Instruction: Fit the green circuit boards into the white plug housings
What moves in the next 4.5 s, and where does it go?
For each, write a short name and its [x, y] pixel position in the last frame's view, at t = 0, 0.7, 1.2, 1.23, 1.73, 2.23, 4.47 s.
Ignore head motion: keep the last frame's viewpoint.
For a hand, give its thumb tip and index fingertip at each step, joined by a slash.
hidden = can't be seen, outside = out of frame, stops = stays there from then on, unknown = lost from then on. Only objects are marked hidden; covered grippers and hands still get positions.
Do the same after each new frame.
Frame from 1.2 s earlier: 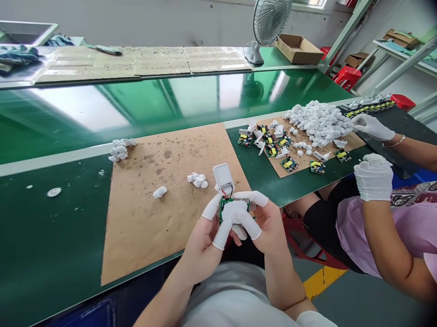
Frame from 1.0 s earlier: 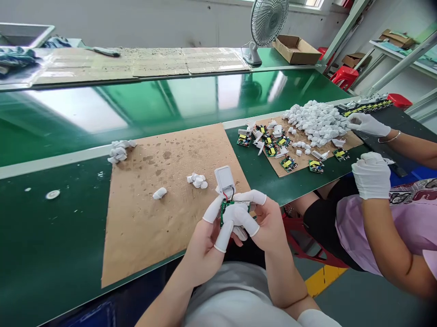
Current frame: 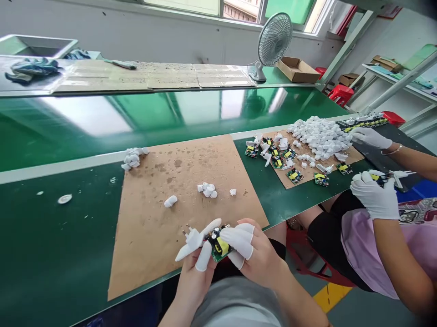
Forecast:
green circuit board with white plug: [218, 244] [161, 255] [140, 263] [142, 263] [157, 254] [157, 263] [163, 268]
left hand: [206, 244]/[213, 231] [173, 254]/[175, 234] [165, 258]/[162, 238] [165, 258]/[162, 238] [180, 251]/[174, 231] [190, 252]/[182, 241] unknown
right hand: [230, 246]/[216, 231] [213, 194]/[209, 193] [214, 199]/[208, 193] [214, 200]/[206, 193] [203, 250]/[201, 252] [201, 258]/[194, 265] [206, 292]/[191, 281]

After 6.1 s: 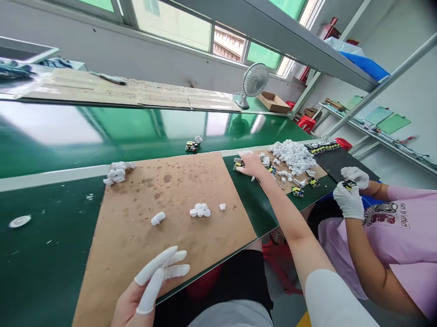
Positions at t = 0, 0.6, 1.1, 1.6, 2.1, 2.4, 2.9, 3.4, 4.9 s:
green circuit board with white plug: [239, 165] [209, 226] [182, 276] [188, 275] [190, 251] [191, 251] [202, 259] [210, 259] [215, 265]
white putty lump: hidden hidden [193, 208] [203, 210] [205, 222] [197, 254] [205, 262] [211, 261] [217, 265]
left hand: [167, 267]/[172, 252] [182, 250]/[190, 234] [172, 267]/[181, 249] [180, 265]/[189, 252] [182, 248]/[189, 238] [192, 249]/[192, 230] [209, 262]/[202, 240] [209, 257]/[208, 241] [207, 264]/[215, 251]
right hand: [235, 167]/[235, 157] [221, 203]/[215, 209] [197, 214]/[192, 212] [203, 209]/[203, 210] [204, 222]/[204, 219] [202, 256]/[198, 256] [201, 259]/[204, 249] [208, 259]/[217, 256] [218, 270]/[218, 253]

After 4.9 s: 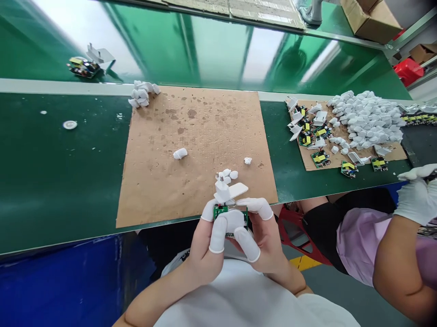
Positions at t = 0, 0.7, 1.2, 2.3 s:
left hand: [222, 214]/[233, 204] [232, 226]/[239, 199] [223, 212]/[238, 210] [230, 207]/[231, 213]

